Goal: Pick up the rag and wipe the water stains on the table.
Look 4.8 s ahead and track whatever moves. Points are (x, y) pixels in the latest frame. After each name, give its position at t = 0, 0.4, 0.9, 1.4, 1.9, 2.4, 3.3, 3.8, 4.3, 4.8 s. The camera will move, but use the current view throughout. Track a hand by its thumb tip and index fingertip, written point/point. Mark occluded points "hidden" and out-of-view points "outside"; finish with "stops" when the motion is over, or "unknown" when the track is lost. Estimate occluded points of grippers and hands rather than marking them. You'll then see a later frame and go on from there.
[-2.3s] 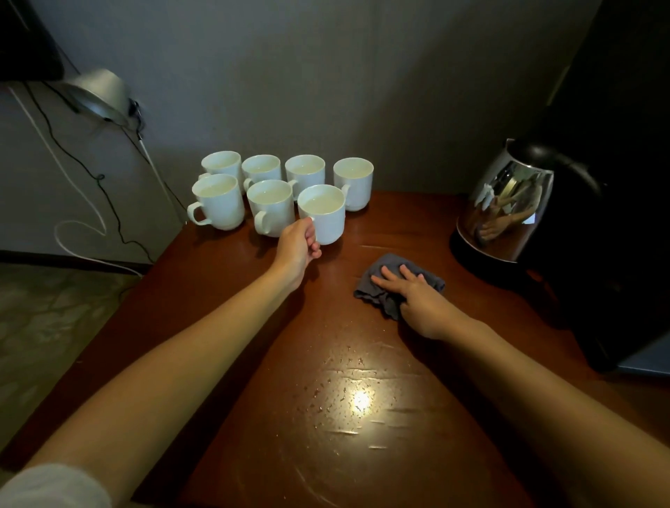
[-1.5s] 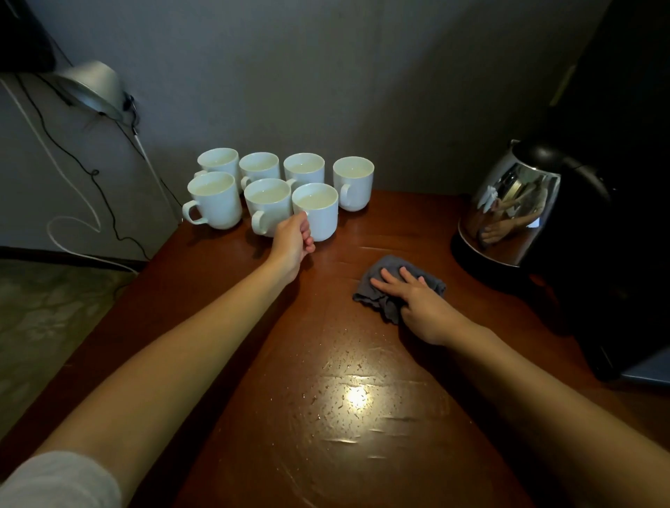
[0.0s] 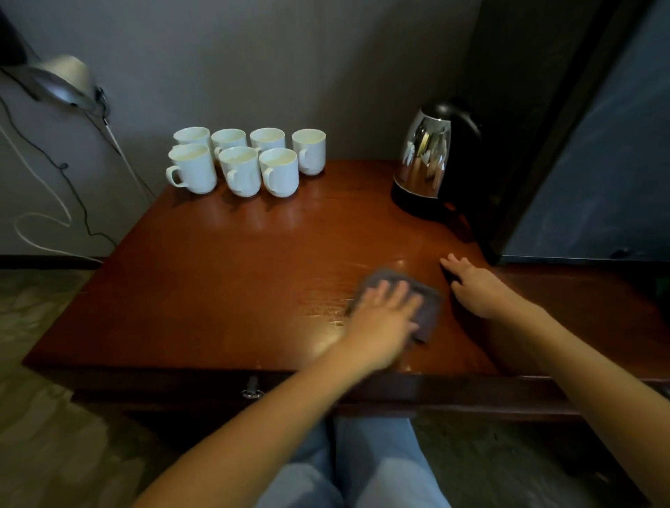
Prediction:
dark grey rag: (396, 304) (307, 291) (108, 325) (263, 284) (303, 263) (267, 260) (485, 292) (499, 296) (291, 301) (393, 252)
left hand: (410, 319)/(414, 287) (327, 306)/(337, 277) (129, 325)/(128, 297) (275, 292)/(281, 267) (330, 272)/(328, 251) (293, 262)/(286, 244) (409, 313)/(417, 289) (342, 233)/(352, 234) (270, 281)/(249, 276) (277, 282)/(261, 265)
right hand: (452, 281)/(442, 254) (449, 283)/(442, 253) (445, 284)/(443, 253) (439, 284)/(435, 254) (417, 296)/(410, 261) (542, 293)/(524, 266) (483, 301)/(475, 272) (487, 318)/(483, 290) (308, 322)/(291, 283) (362, 261)/(376, 236)

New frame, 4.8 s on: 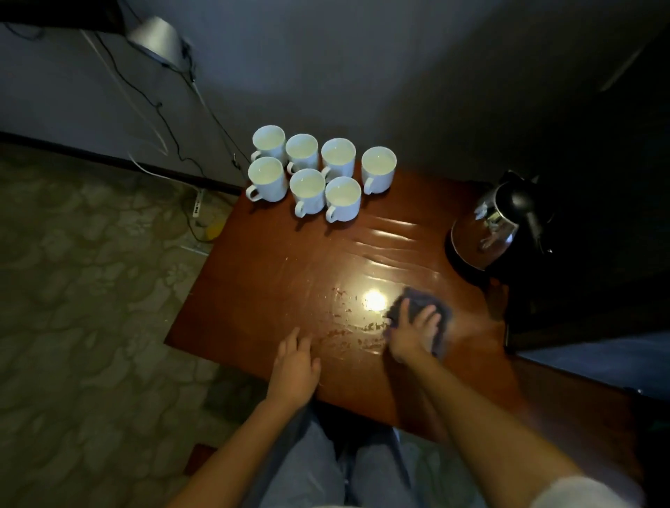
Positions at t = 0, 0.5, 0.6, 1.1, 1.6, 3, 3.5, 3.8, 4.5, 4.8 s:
dark grey rag: (419, 320) (298, 291) (298, 291) (271, 253) (233, 236) (359, 263) (384, 253) (428, 198) (419, 234) (453, 294)
left hand: (316, 353)/(309, 326) (318, 318)/(320, 286) (322, 310)/(323, 284) (279, 268)/(291, 238) (250, 241)/(245, 219) (328, 281)/(330, 240) (349, 273)/(357, 226) (344, 263)/(359, 228) (343, 263)/(359, 229) (344, 272)/(357, 228)
right hand: (390, 322)/(411, 297) (364, 295)/(364, 263) (395, 307)/(394, 275) (377, 307)/(383, 280) (385, 311)/(396, 287) (361, 295)/(337, 262) (375, 276)/(364, 245) (406, 211)/(414, 185) (399, 245)/(406, 219) (437, 314)/(441, 277)

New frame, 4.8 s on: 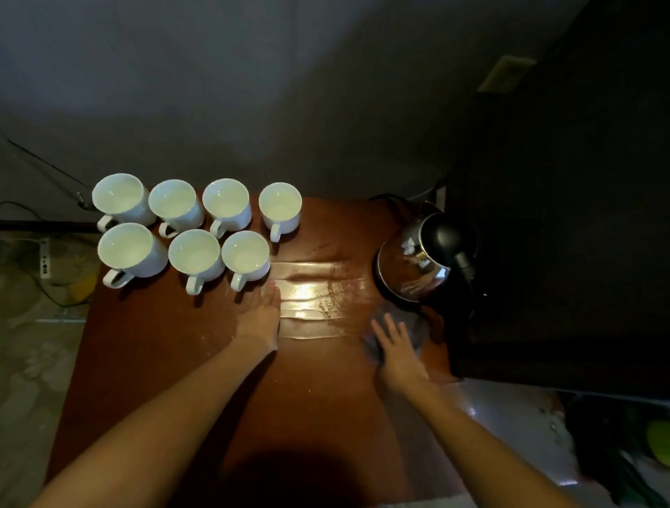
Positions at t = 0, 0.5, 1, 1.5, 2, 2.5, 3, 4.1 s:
dark grey rag: (396, 333) (349, 393) (319, 402) (131, 399) (204, 329) (72, 410) (187, 486) (396, 462)
left hand: (273, 343)/(275, 284) (311, 413)/(308, 368) (340, 424)/(350, 387) (164, 390)/(142, 361) (209, 355)/(237, 315) (84, 435)/(105, 378) outside/(222, 483) (322, 498)/(325, 452)
right hand: (385, 359)/(379, 317) (330, 427)/(322, 385) (404, 438)/(386, 396) (281, 404)/(264, 365) (297, 392)/(294, 346) (292, 396)/(291, 347) (321, 436)/(312, 392) (394, 494)/(371, 448)

